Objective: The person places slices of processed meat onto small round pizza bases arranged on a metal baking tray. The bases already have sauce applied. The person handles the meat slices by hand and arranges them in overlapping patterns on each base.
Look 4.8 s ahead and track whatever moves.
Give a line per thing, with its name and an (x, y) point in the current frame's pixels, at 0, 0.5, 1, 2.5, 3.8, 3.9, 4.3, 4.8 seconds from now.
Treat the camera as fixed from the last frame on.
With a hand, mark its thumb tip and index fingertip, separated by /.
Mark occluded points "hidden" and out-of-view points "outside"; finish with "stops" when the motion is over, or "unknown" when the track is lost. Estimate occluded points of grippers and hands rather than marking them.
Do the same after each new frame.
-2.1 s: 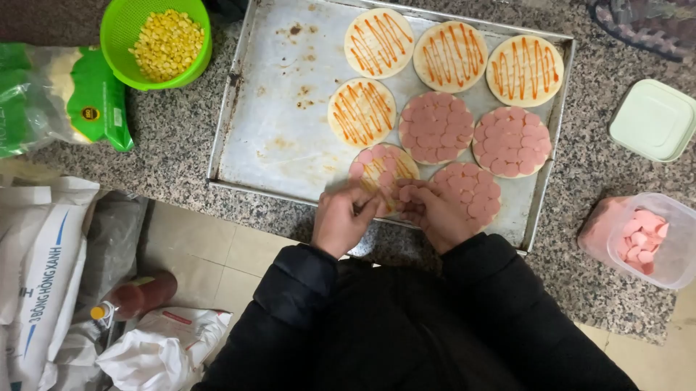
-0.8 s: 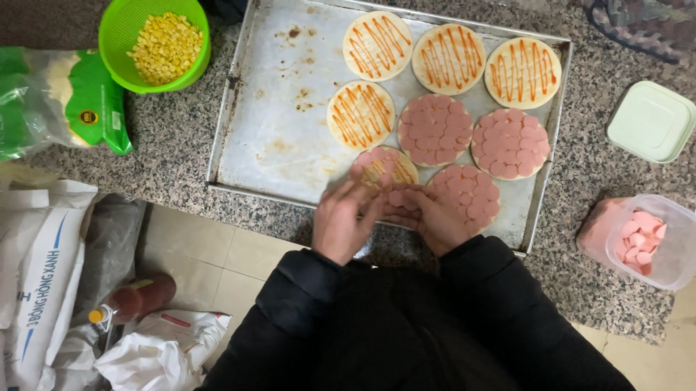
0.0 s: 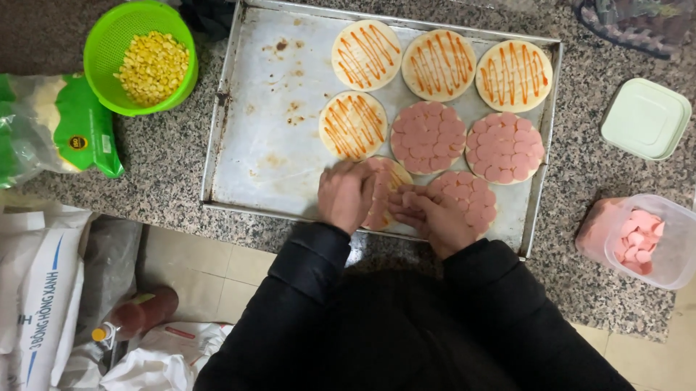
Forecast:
left hand: (375, 178)/(373, 174) (370, 175)/(362, 173) (398, 193)/(392, 196) (395, 193)/(389, 185) (365, 204)/(359, 206) (363, 201)/(355, 205) (386, 199)/(381, 190) (349, 180)/(342, 184)
right hand: (403, 195)/(397, 188) (403, 191)/(397, 191) (400, 187)/(391, 204) (420, 186)/(406, 189) (408, 193)/(401, 186) (411, 191)/(400, 185) (408, 190)/(392, 184) (402, 193)/(389, 187)

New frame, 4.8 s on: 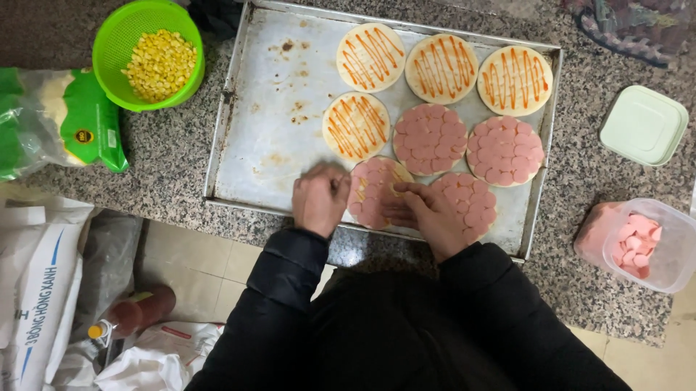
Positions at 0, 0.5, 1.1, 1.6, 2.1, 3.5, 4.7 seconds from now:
handful of pink meat slices: hidden hidden hidden hidden hidden (666, 252) (424, 203)
left hand: (352, 179)/(345, 183) (363, 180)/(357, 182) (356, 176)/(345, 183) (435, 191)/(420, 200) (492, 236)/(477, 241) (547, 259)/(541, 252) (339, 181)/(336, 182)
right hand: (405, 192)/(392, 187) (406, 193)/(392, 190) (407, 192)/(395, 189) (598, 212)/(582, 209) (604, 251)/(605, 216) (679, 219)/(675, 238) (419, 187)/(415, 190)

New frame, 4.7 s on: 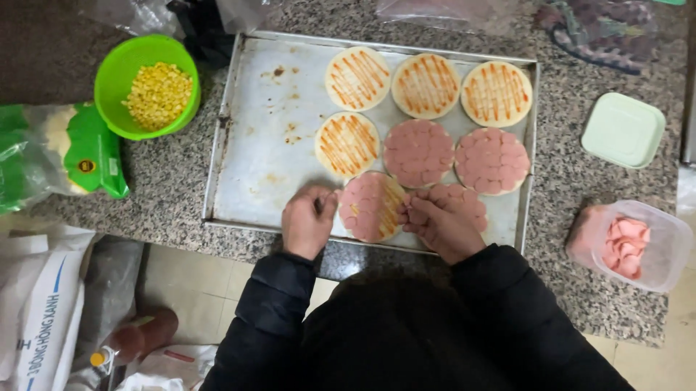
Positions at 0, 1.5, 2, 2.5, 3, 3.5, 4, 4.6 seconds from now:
handful of pink meat slices: (416, 215) (433, 211) (435, 208) (430, 209) (432, 215) (436, 216) (438, 207) (435, 209)
left hand: (334, 196)/(330, 198) (391, 184)/(391, 181) (394, 182)/(388, 182) (404, 190)/(400, 191) (393, 191)/(387, 197) (398, 192)/(391, 195) (404, 192)/(396, 195) (433, 210)/(429, 200)
right hand: (411, 199)/(408, 202) (426, 199)/(422, 200) (435, 204)/(430, 202) (425, 198)/(424, 201) (432, 203)/(423, 201) (446, 203)/(435, 205) (451, 195)/(432, 190) (441, 195)/(419, 189)

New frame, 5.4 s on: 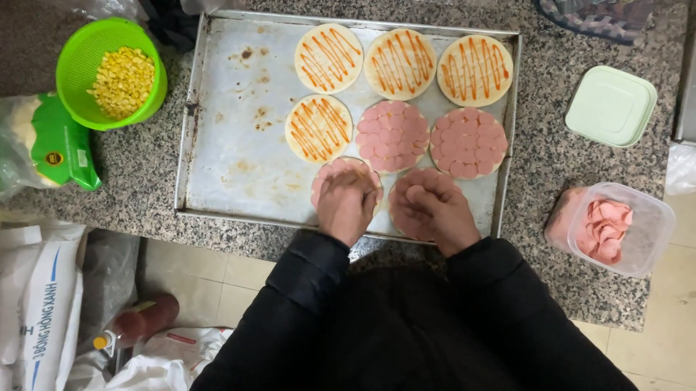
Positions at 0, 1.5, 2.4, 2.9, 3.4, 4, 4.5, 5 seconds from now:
handful of pink meat slices: (415, 195) (409, 202) (391, 219) (389, 217) (395, 213) (375, 210) hidden hidden
left hand: (378, 193)/(373, 191) (374, 206)/(371, 204) (383, 213)/(383, 208) (354, 219)/(351, 221) (358, 218)/(349, 219) (375, 214)/(369, 205) (368, 179)/(364, 180) (358, 173)/(351, 174)
right hand: (412, 192)/(412, 185) (409, 196)/(402, 197) (380, 222)/(379, 210) (391, 214)/(388, 213) (397, 213)/(395, 207) (374, 213)/(381, 207) (385, 197)/(383, 195) (388, 194)/(384, 193)

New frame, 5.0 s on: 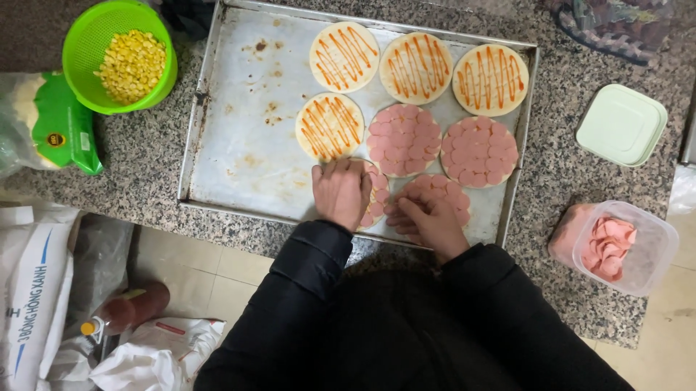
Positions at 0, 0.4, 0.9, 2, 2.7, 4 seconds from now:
handful of pink meat slices: hidden hidden hidden hidden (583, 233) (448, 220)
left hand: (369, 176)/(361, 176) (368, 175)/(361, 173) (370, 186)/(375, 179) (484, 223)/(484, 220) (484, 224)/(483, 220) (451, 226)/(454, 215)
right hand: (399, 199)/(394, 197) (400, 200)/(394, 200) (405, 206)/(400, 208) (601, 236)/(614, 235) (571, 243)/(575, 223) (451, 189)/(431, 190)

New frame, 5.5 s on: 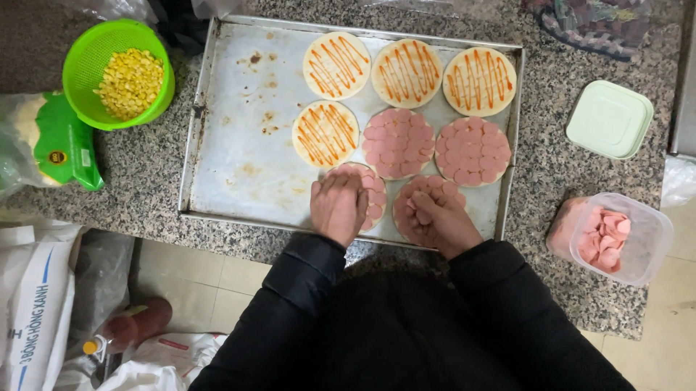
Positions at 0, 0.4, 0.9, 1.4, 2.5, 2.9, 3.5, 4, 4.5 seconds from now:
handful of pink meat slices: (418, 213) (414, 211) (407, 212) (404, 214) (412, 212) (413, 216) (408, 219) (401, 225) (412, 221)
left hand: (367, 192)/(360, 187) (367, 189)/(359, 175) (388, 201)/(384, 189) (373, 203)/(368, 199) (370, 203)/(362, 206) (365, 201)/(356, 204) (400, 215)/(397, 208) (388, 203)/(380, 201) (371, 211)/(369, 212)
right hand: (416, 193)/(407, 198) (414, 190)/(401, 190) (403, 194)/(395, 192) (402, 195)/(391, 192) (401, 202)/(397, 200) (411, 192)/(395, 196) (415, 186)/(394, 196) (395, 197)/(380, 210) (408, 194)/(402, 212)

